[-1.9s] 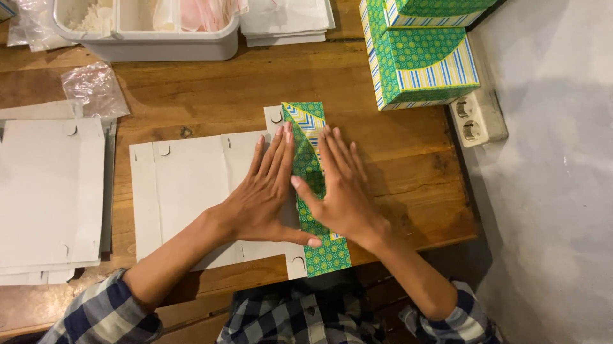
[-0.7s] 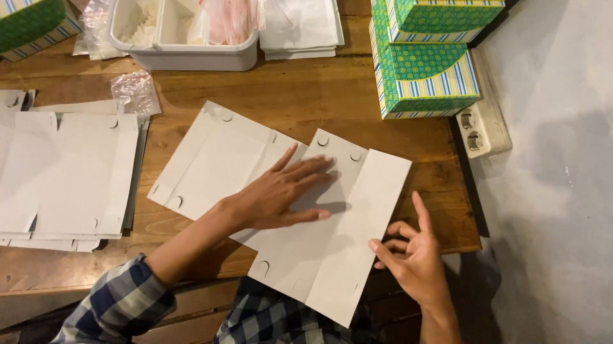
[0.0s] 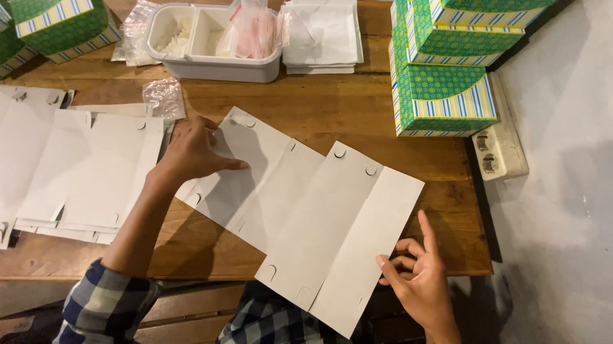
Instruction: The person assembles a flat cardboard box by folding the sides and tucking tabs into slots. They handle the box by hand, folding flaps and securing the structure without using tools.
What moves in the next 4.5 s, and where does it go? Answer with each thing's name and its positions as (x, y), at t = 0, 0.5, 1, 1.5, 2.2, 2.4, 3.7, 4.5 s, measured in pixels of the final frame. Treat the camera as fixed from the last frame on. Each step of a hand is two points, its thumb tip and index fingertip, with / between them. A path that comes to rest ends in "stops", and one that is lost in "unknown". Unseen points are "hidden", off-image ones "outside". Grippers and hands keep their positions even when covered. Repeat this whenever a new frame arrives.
green patterned cardboard box blank with white inside: (306, 218) (306, 204) (303, 144) (310, 126) stops
left hand: (247, 168)/(216, 132) (230, 118)/(225, 90) (293, 25)/(309, 22) (360, 205)/(358, 157) (336, 231)/(339, 194) (332, 216)/(332, 196) (337, 239)/(341, 196) (332, 230)/(340, 199)
right hand: (380, 259)/(424, 209) (391, 245)/(411, 218) (377, 223)/(378, 233) (379, 222)/(375, 227) (352, 221)/(341, 206) (352, 214)/(363, 182) (350, 206)/(371, 194) (352, 207)/(372, 194)

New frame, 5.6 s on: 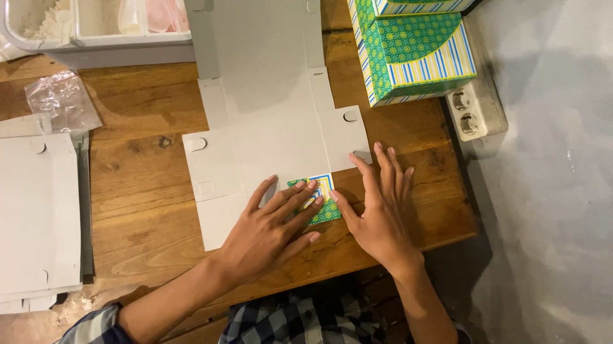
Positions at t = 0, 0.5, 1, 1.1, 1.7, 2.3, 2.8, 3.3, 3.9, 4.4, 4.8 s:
green patterned cardboard box blank with white inside: (271, 117) (271, 115) (271, 115) (271, 115) (265, 119) (254, 114) (255, 120) (266, 116) (264, 114) stops
left hand: (318, 234)/(323, 202) (319, 235)/(324, 201) (319, 237)/(324, 203) (320, 236)/(324, 203) (244, 228)/(227, 195) (235, 255)/(186, 223) (266, 267)/(236, 217) (259, 226)/(257, 196) (246, 194)/(242, 157) (251, 221)/(239, 149) (256, 241)/(240, 147)
right hand: (334, 194)/(351, 156) (339, 214)/(354, 176) (335, 199)/(349, 162) (334, 193)/(346, 157) (325, 184)/(313, 174) (264, 233)/(251, 203) (280, 236)/(287, 178) (276, 229)/(273, 196) (275, 224)/(270, 193) stops

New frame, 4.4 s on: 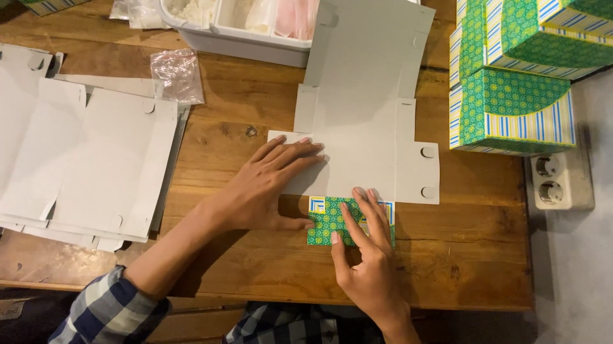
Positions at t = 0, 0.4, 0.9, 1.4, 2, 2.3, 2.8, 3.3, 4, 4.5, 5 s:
left hand: (314, 227)/(323, 156) (313, 248)/(326, 155) (315, 214)/(324, 153) (315, 206)/(323, 156) (314, 251)/(334, 192) (313, 253)/(324, 196) (311, 258)/(325, 192) (325, 232)/(328, 168) (319, 255)/(338, 197) (286, 225)/(302, 207) (303, 209)/(293, 191)
right hand: (336, 233)/(339, 204) (337, 234)/(340, 205) (336, 234)/(340, 204) (337, 234)/(340, 205) (387, 240)/(365, 209) (362, 266)/(364, 192) (372, 257)/(375, 198) (319, 262)/(327, 219) (373, 255)/(358, 228) (464, 236)/(426, 219) (435, 205)/(444, 185)

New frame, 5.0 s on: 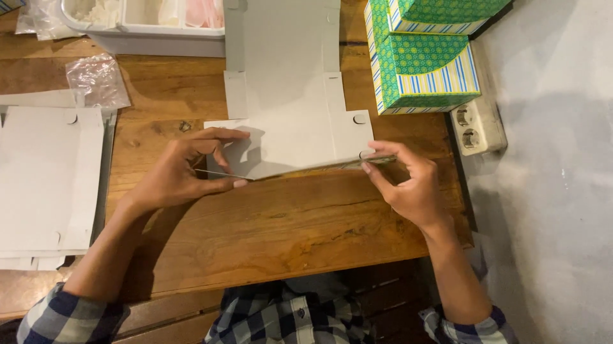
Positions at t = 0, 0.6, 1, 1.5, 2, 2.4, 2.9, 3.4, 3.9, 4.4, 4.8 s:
green patterned cardboard box blank with white inside: (286, 105) (288, 97) (291, 95) (293, 94) (291, 92) (284, 93) stops
left hand: (241, 189)/(229, 174) (251, 157)/(230, 117) (283, 190)/(290, 172) (325, 183)/(322, 122) (323, 190)/(320, 142) stops
right hand: (365, 165)/(368, 144) (357, 153)/(385, 138) (339, 175)/(356, 142) (320, 198)/(325, 158) (324, 199)/(333, 156) (321, 167)/(330, 128) (322, 162)/(327, 121) (334, 192)/(337, 150) (325, 157)/(327, 118) (329, 177)/(333, 137) (331, 180)/(334, 138)

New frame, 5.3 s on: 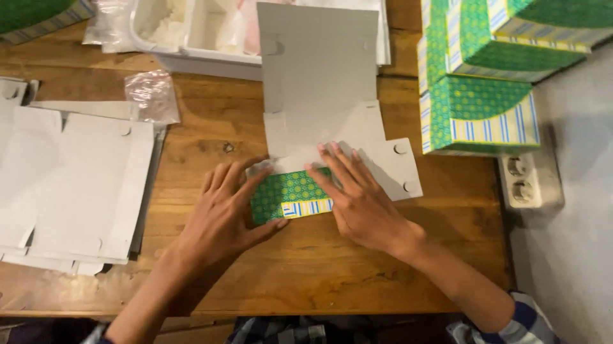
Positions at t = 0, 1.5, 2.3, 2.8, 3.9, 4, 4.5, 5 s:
green patterned cardboard box blank with white inside: (326, 129) (324, 132) (321, 130) (320, 130) (321, 131) (321, 131) (323, 133) (326, 144)
left hand: (282, 226)/(269, 172) (295, 179)/(297, 163) (296, 196)/(296, 156) (298, 214)/(297, 156) (298, 222)/(299, 162) (304, 231)/(305, 160) (332, 209)/(302, 153) (311, 206)/(299, 189)
right hand: (341, 195)/(305, 167) (321, 192)/(312, 156) (318, 190)/(309, 153) (318, 190)/(309, 153) (319, 191)/(310, 153) (320, 189)/(314, 151) (380, 169)/(378, 157) (428, 182)/(417, 174)

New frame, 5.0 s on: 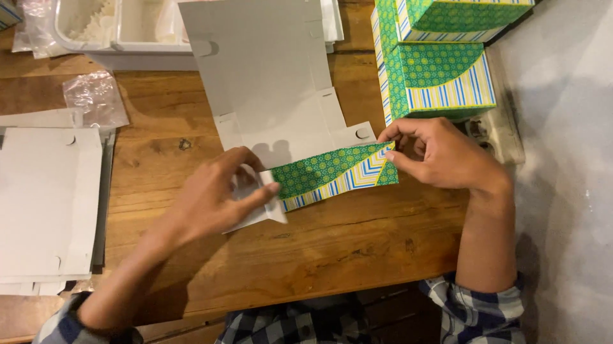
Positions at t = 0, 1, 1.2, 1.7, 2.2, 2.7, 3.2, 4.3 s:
green patterned cardboard box blank with white inside: (283, 129) (295, 142) (293, 145) (289, 143) (292, 140) (294, 138) (293, 146) (264, 227)
left hand: (273, 194)/(262, 178) (247, 278)/(281, 229) (233, 291)/(274, 237) (235, 232)/(275, 232) (256, 215)/(279, 164) (260, 206)/(283, 170) (271, 215)/(282, 197) (323, 271)/(325, 265)
right hand: (391, 155)/(380, 149) (378, 161)/(371, 173) (379, 161)/(370, 174) (371, 164)/(361, 175) (365, 161)/(357, 174) (360, 156)/(349, 169) (370, 141)/(343, 157) (368, 243)/(354, 201)

